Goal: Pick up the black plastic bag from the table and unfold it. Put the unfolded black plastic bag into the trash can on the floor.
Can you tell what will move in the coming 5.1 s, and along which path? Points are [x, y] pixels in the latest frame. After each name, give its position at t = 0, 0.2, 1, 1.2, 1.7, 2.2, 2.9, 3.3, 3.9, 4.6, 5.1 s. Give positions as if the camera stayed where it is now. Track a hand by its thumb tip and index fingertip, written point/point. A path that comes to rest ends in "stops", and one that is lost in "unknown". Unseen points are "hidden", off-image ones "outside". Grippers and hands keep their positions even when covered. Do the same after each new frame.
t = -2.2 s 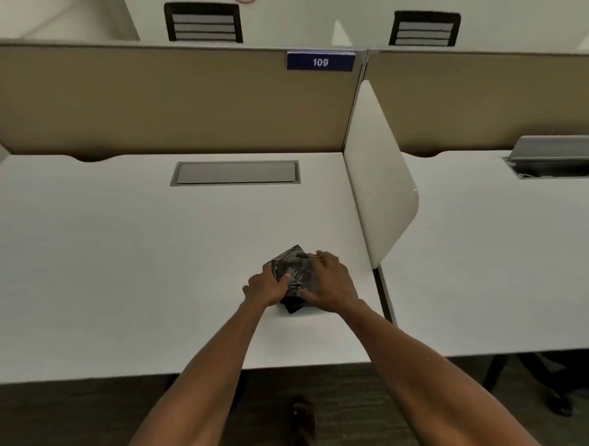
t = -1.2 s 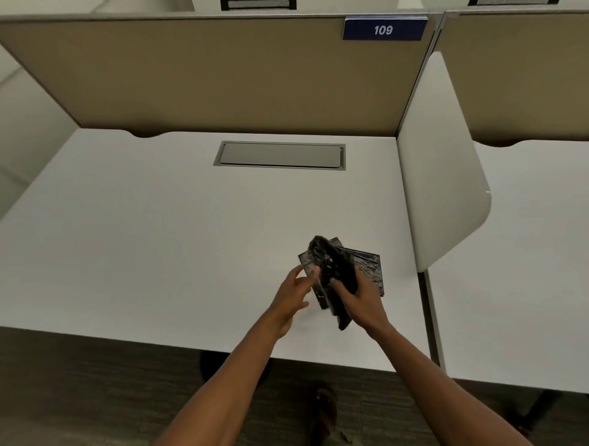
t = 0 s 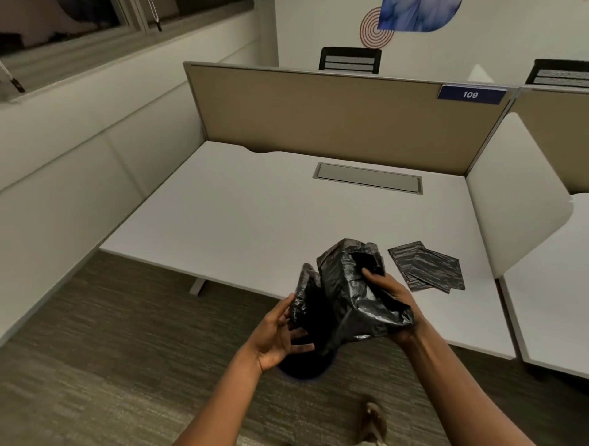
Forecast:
black plastic bag: [348, 299] [331, 307] [351, 325] [351, 335] [363, 342] [365, 372] [335, 379] [303, 383] [285, 371] [315, 388] [315, 386]
left hand: [298, 295]/[311, 303] [247, 298]/[281, 302] [240, 354]/[230, 337] [276, 328]/[270, 315] [338, 329]/[337, 312] outside/[323, 433] [343, 356]/[335, 337] [293, 351]/[290, 342] [253, 327]/[256, 329] [251, 346]/[245, 345] [245, 352]/[265, 345]
right hand: [359, 273]/[345, 266] [372, 282]/[361, 276] [416, 304]/[402, 294] [379, 309]/[371, 306] [377, 304]/[363, 311] [407, 314]/[399, 312] [345, 328]/[365, 302] [347, 349]/[343, 331] [353, 351]/[342, 336] [366, 346]/[362, 335] [362, 336]/[347, 332]

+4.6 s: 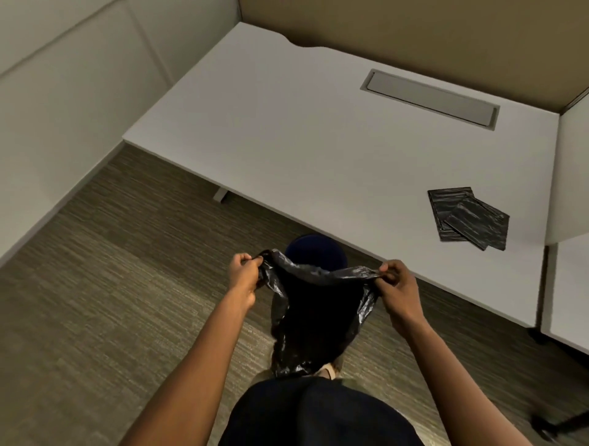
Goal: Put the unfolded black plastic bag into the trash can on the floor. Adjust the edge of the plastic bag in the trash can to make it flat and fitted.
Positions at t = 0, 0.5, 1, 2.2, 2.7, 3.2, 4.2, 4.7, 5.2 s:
black plastic bag: [316, 313] [317, 310] [297, 283] [300, 272] [313, 266] [311, 259] [312, 264] [313, 266] [312, 269]
left hand: [260, 262]/[254, 261] [254, 266]/[274, 264] [271, 246]/[273, 230] [285, 247]/[286, 238] [296, 247]/[298, 233] [287, 241]/[289, 247] [286, 282]/[284, 279] [284, 288]/[283, 286] [285, 292]/[287, 289]
right hand: [377, 286]/[376, 275] [375, 276]/[361, 268] [339, 275]/[349, 257] [331, 267]/[332, 247] [340, 260]/[339, 242] [340, 249]/[341, 244] [340, 287]/[343, 278] [337, 293]/[340, 285] [333, 296]/[338, 286]

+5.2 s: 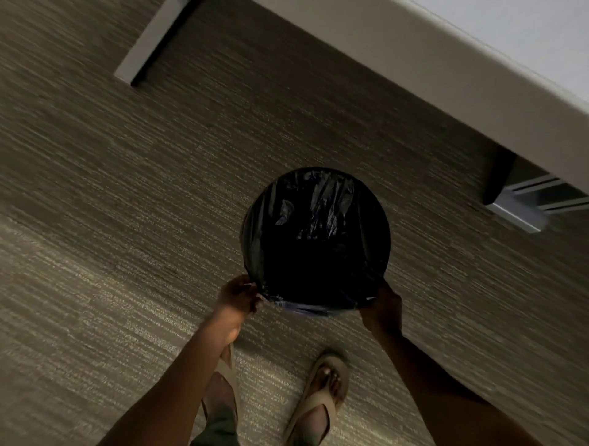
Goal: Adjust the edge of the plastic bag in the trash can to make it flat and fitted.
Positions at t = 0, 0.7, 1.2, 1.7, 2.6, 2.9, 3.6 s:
black plastic bag: [316, 241] [313, 231] [314, 231] [317, 231] [316, 236] [307, 233] [144, 161]
round blue trash can: [317, 244] [317, 244] [317, 244] [317, 244] [315, 236] [303, 233] [134, 161]
left hand: [256, 289]/[261, 284] [332, 315]/[324, 284] [308, 265]/[318, 244] [301, 239]/[309, 221] [256, 260]/[244, 249] [250, 257]/[244, 248] [92, 203]/[82, 190]
right hand: [356, 299]/[365, 277] [332, 261]/[318, 253] [336, 230]/[330, 221] [332, 267]/[336, 251] [375, 268]/[374, 259] [364, 261]/[361, 251] [209, 176]/[216, 174]

